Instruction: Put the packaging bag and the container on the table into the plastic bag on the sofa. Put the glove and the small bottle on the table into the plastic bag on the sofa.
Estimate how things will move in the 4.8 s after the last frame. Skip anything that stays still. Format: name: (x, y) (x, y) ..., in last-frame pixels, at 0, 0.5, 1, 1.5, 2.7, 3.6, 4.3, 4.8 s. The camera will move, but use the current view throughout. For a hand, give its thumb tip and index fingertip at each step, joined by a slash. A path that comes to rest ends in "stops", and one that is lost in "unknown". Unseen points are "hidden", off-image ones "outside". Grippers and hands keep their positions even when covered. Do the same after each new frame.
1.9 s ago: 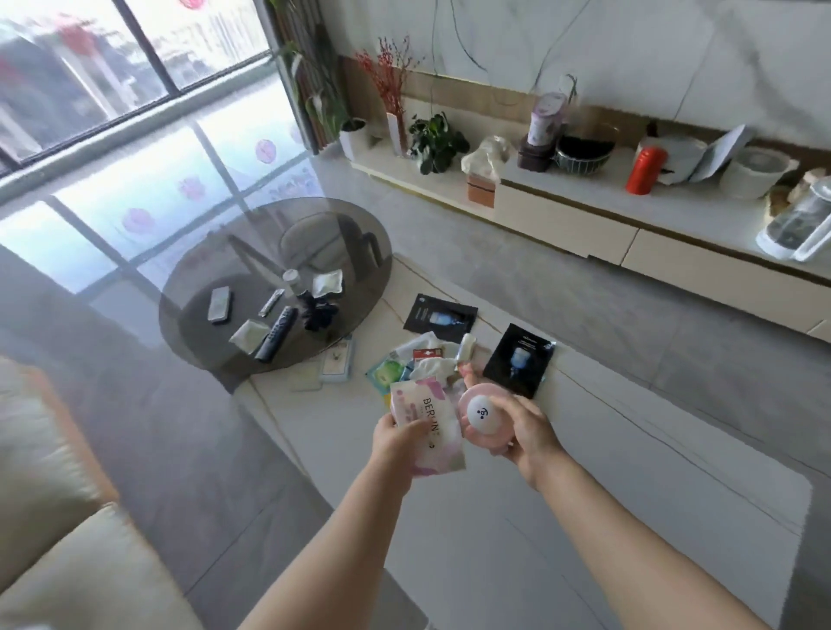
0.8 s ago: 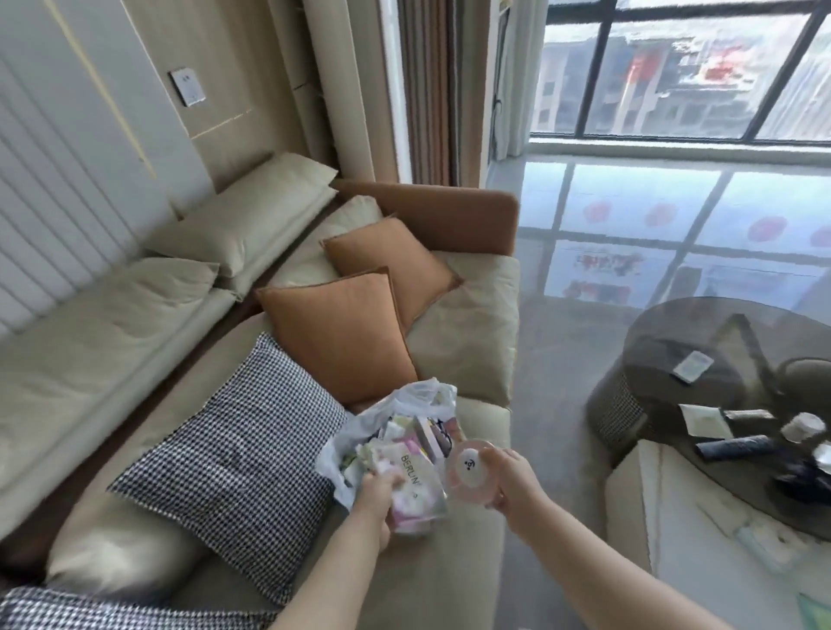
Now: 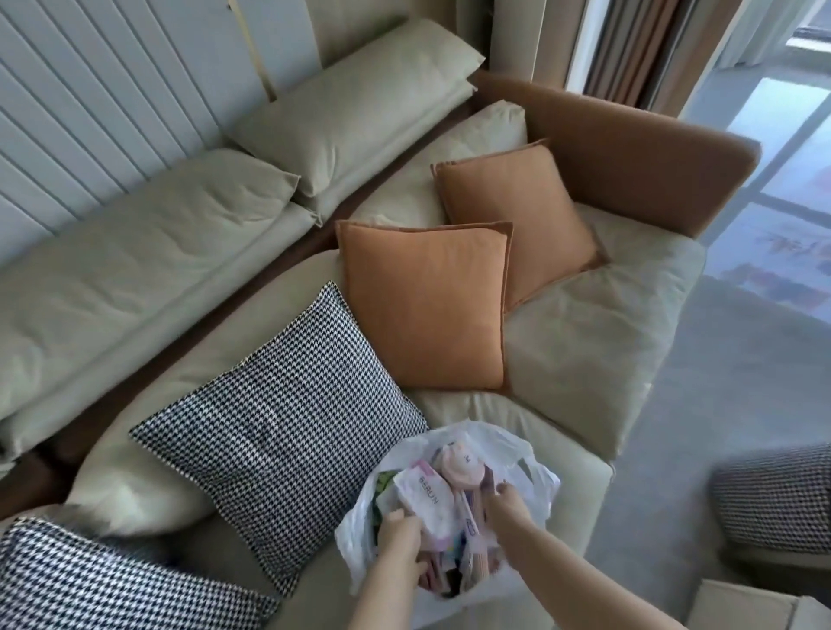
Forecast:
left hand: (424, 524)/(419, 515) (490, 609)/(497, 591) outside outside outside outside outside outside
right hand: (489, 477)/(478, 492) (539, 607)/(532, 586) outside unknown

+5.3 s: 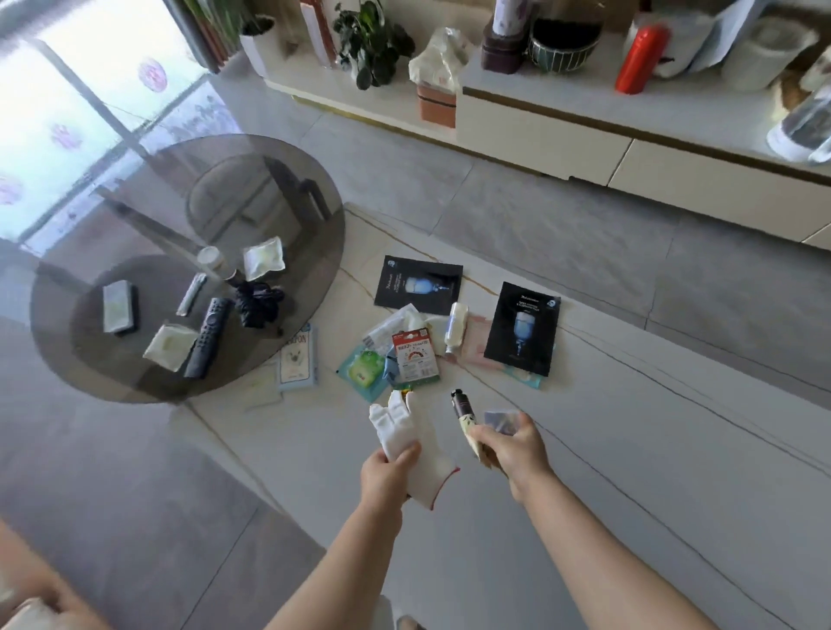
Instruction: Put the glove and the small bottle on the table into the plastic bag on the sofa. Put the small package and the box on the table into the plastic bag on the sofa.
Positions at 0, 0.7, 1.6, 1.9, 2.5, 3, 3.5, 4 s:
white glove: (410, 444) outside outside outside outside outside outside hidden
small clear container: (500, 423) outside outside outside hidden hidden hidden hidden
cream tube with dark cap: (469, 423) outside outside outside outside outside hidden hidden
left hand: (417, 447)/(413, 450) outside outside outside outside outside outside (134, 575)/(158, 565)
right hand: (467, 426)/(485, 418) outside outside outside outside outside outside (218, 517)/(246, 506)

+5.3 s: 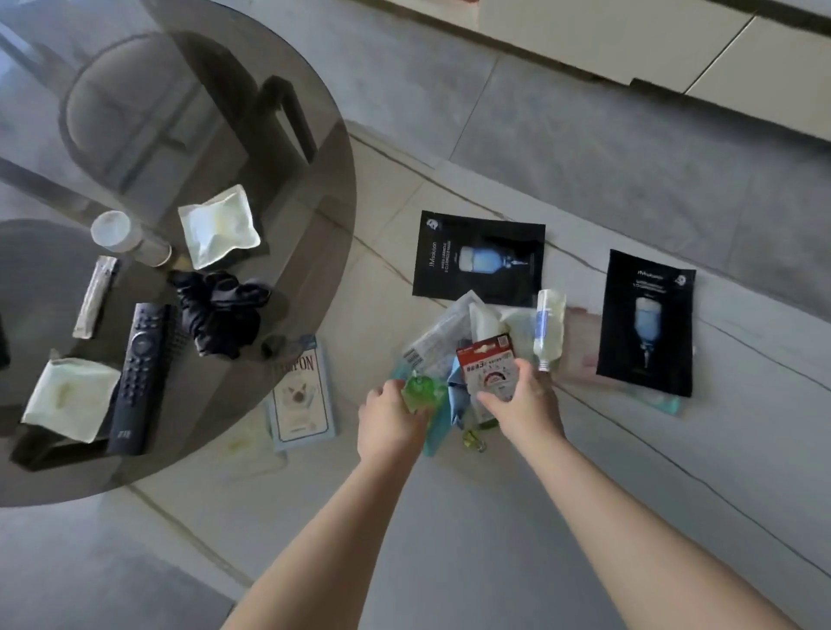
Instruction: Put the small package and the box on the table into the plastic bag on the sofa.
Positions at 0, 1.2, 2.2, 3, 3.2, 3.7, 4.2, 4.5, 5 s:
green pouch: (419, 394) (436, 404) (444, 449) outside outside hidden hidden outside outside
blue tube with black cap: (457, 394) (452, 385) (455, 420) hidden hidden hidden hidden hidden hidden
red and white box: (491, 377) (506, 423) (512, 445) outside hidden hidden hidden hidden hidden
yellow binder clip: (474, 442) (469, 440) (479, 471) outside hidden hidden hidden hidden hidden
left hand: (424, 402)/(399, 379) (454, 412)/(435, 407) (469, 461)/(462, 442) unknown
right hand: (480, 390)/(513, 362) (480, 441)/(517, 406) (490, 462)/(524, 430) outside unknown

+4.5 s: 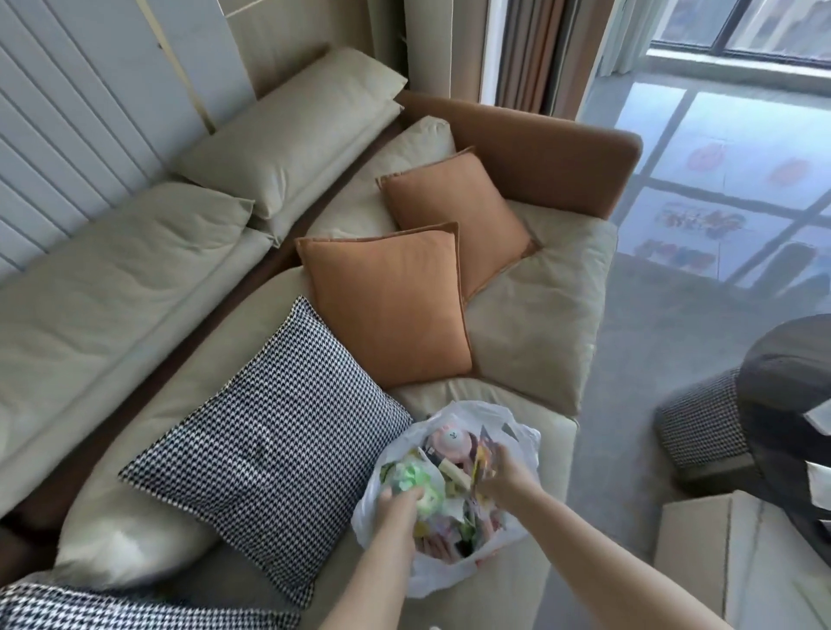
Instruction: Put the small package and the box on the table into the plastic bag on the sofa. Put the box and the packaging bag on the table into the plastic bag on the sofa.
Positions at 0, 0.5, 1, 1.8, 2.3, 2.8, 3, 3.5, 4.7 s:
left hand: (425, 493)/(404, 489) (497, 490)/(493, 479) (761, 622)/(741, 603) outside outside outside outside outside outside
right hand: (479, 483)/(483, 459) (545, 495)/(541, 487) outside outside outside outside outside outside outside

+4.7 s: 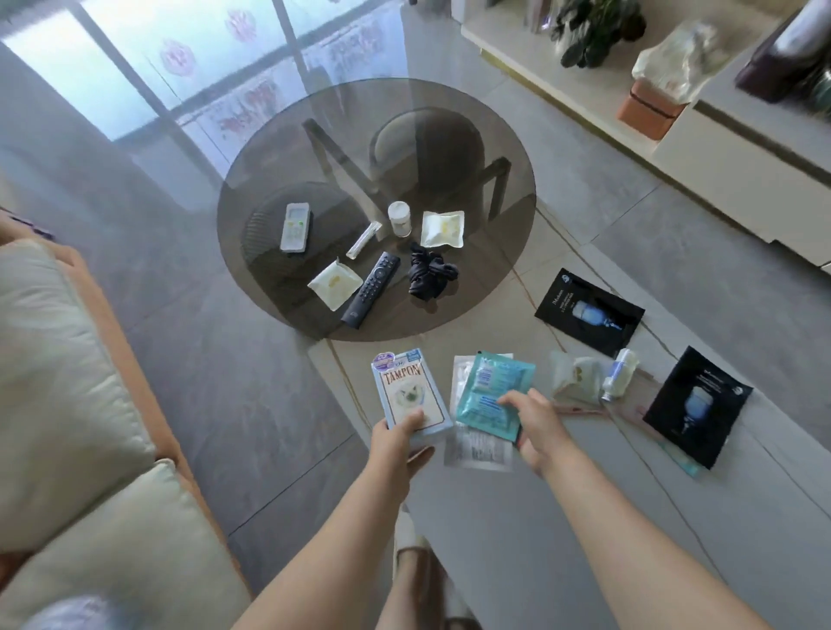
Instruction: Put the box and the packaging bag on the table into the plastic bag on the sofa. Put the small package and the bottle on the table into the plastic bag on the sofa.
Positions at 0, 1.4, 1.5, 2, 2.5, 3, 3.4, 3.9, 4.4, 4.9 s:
tampon box: (410, 394) outside outside outside outside stops
teal packet: (493, 396) outside outside outside outside stops
translucent white printed packet: (479, 429) outside outside outside outside outside hidden hidden hidden hidden
left hand: (422, 418)/(414, 417) outside outside outside outside outside outside (624, 606)/outside (598, 441)/(596, 457) (576, 380)/(550, 372)
right hand: (496, 405)/(492, 388) outside outside outside outside outside outside (766, 600)/(762, 616) (682, 457)/(681, 470) (620, 390)/(635, 391)

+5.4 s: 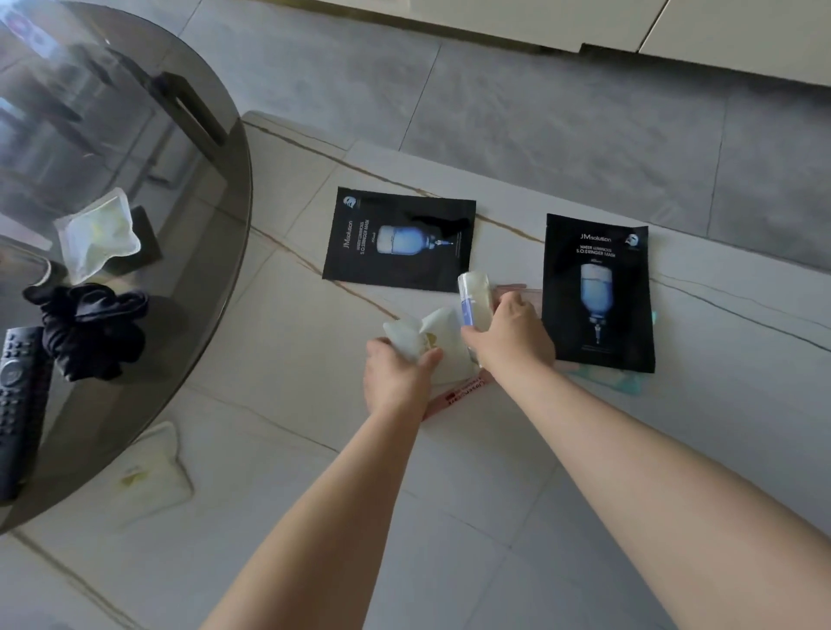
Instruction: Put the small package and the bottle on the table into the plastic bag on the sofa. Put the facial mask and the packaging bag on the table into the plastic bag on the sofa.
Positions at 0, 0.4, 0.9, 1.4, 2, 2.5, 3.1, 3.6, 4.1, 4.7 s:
pale sachet with gold print: (432, 346) (453, 365) (478, 408) (478, 420) (454, 600) hidden hidden hidden hidden hidden
small bottle with blue label: (475, 305) (521, 316) (557, 330) (552, 355) (555, 502) hidden hidden hidden hidden hidden
thin pink stick: (456, 395) (456, 395) (462, 388) (468, 382) (394, 518) hidden hidden hidden hidden hidden
left hand: (436, 346)/(398, 346) (450, 363)/(442, 379) (467, 396)/(434, 404) (467, 415)/(441, 422) (443, 587)/(427, 573) unknown
right hand: (465, 322)/(503, 310) (514, 329)/(528, 331) (547, 345)/(556, 343) (543, 376)/(549, 361) (551, 520)/(565, 518) unknown

